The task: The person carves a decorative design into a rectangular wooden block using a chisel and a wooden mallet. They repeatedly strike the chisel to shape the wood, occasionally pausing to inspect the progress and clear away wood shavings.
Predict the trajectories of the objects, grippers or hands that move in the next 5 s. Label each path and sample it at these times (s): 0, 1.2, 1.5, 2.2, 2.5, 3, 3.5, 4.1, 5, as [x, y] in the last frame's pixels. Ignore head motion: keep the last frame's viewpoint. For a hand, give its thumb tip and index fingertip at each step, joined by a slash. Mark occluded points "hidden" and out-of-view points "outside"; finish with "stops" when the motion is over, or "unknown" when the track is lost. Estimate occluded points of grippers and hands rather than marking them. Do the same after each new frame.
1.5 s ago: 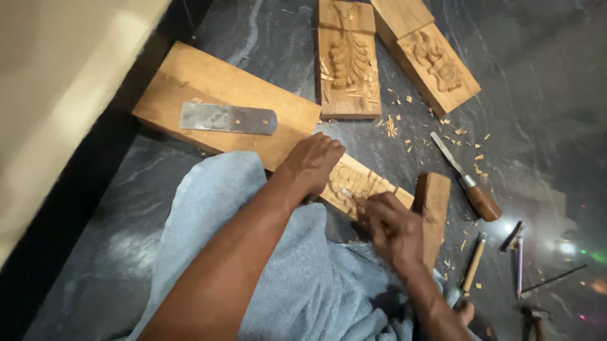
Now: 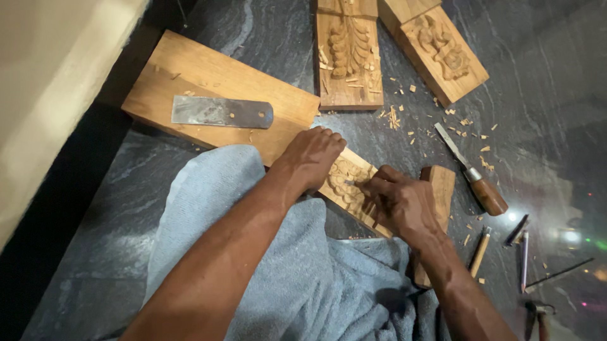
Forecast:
small thin metal carving chisel: [358, 186] [357, 192] [374, 185] [357, 195] [360, 194] [359, 195] [356, 193] [366, 195] [427, 198]
left hand: [319, 162]/[331, 154] [318, 162]/[343, 141] [322, 162]/[340, 150] [316, 171]/[342, 144] [318, 172]/[342, 145] [326, 154]/[352, 135] [324, 159]/[341, 147] [312, 181]/[341, 147] [318, 158]/[346, 132]
right hand: [372, 197]/[360, 185] [370, 213]/[363, 199] [378, 205]/[373, 191] [371, 212]/[364, 200] [370, 213]/[365, 201] [365, 222]/[361, 201] [367, 211]/[364, 204] [377, 209]/[373, 200] [423, 203]/[418, 201]

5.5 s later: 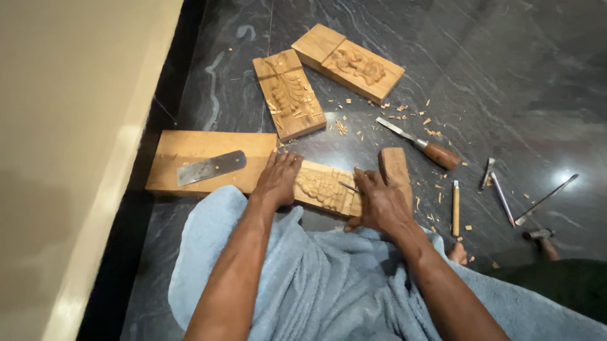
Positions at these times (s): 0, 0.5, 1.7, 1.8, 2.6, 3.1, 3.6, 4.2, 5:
wooden block with carved seated figure: [325, 188] [364, 168] [324, 166] [325, 166] [325, 168] [324, 169] [333, 196] [334, 199] [337, 199]
small thin metal carving chisel: [351, 188] hidden [357, 208] [357, 209] [357, 211] [359, 214] [376, 191] [365, 182] [375, 176]
left hand: [289, 184]/[301, 154] [274, 150]/[258, 125] [278, 130]/[298, 130] [278, 132]/[299, 130] [280, 130]/[299, 129] [278, 131]/[297, 129] [311, 141]/[318, 140] [323, 145]/[328, 151] [318, 144]/[323, 148]
right hand: [348, 230]/[355, 169] [400, 174]/[374, 183] [333, 223]/[372, 165] [333, 224]/[371, 167] [332, 226]/[369, 170] [333, 225]/[369, 173] [356, 193]/[368, 183] [342, 195]/[356, 189] [368, 183]/[377, 174]

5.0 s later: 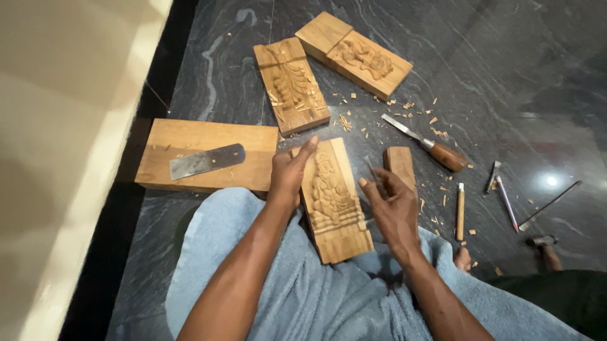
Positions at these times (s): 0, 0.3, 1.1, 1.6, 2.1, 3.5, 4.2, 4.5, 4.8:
wooden block with carved seated figure: [334, 199] [328, 188] [324, 187] [323, 190] [323, 193] stops
small thin metal carving chisel: [374, 174] [359, 181] [335, 182] [334, 185] [330, 189] stops
left hand: [313, 142]/[317, 145] [308, 132]/[300, 126] [311, 126]/[306, 144] [322, 135]/[308, 157] [319, 141]/[303, 153] [317, 143]/[304, 152] stops
right hand: [366, 182]/[375, 172] [369, 188]/[362, 183] [347, 206]/[340, 184] [344, 203]/[343, 186] [339, 207]/[335, 190] [340, 207]/[333, 190] [329, 207]/[327, 196] stops

